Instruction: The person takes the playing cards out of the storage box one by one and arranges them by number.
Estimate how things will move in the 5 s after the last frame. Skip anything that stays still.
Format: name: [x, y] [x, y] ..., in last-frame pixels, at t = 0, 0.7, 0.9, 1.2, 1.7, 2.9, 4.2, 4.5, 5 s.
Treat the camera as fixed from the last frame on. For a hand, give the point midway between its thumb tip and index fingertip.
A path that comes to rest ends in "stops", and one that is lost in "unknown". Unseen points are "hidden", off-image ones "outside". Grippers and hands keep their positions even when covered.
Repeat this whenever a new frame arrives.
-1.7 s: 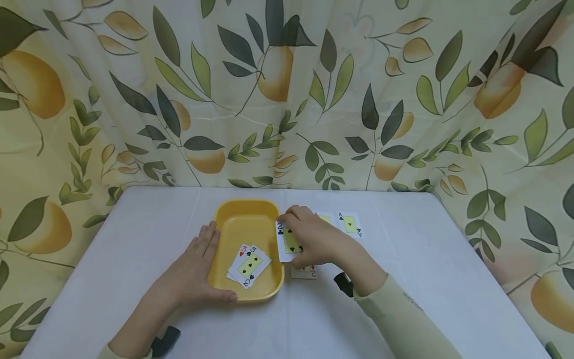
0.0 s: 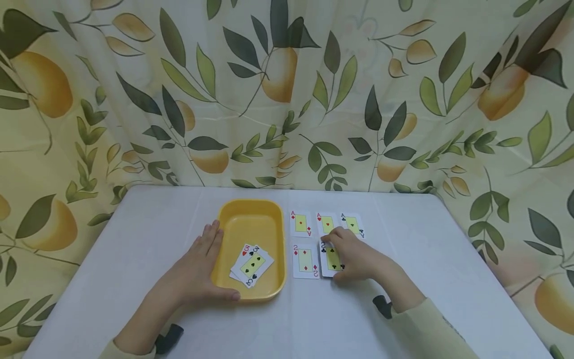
three of spades playing card: [254, 265] [254, 265] [254, 265] [254, 265] [252, 268] [244, 269] [279, 249] [295, 256] [310, 270]
right hand: [336, 259] [338, 257] [322, 254] [293, 256] [260, 273] [241, 275] [276, 250] [293, 257] [308, 270]

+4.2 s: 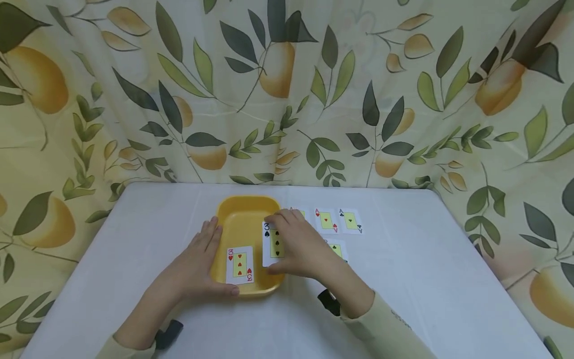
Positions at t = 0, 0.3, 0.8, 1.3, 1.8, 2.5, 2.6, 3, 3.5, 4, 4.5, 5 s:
three of spades playing card: [277, 244] [293, 251] [308, 266] [307, 286] [307, 283] [307, 292] stops
right hand: [275, 246] [292, 252] [306, 265] [305, 287] [305, 285] [314, 278] [320, 272] [318, 261] [262, 258] [242, 271] stops

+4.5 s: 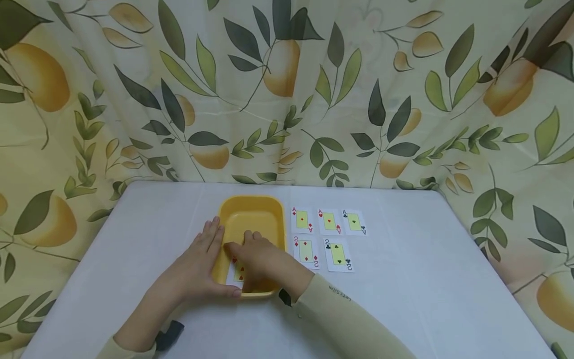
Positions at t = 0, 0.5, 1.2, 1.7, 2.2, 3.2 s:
three of hearts playing card: [241, 270] [243, 271] [246, 259] [261, 251] [285, 248] [336, 270]
right hand: [242, 272] [245, 270] [254, 262] [266, 251] [290, 247] [339, 269]

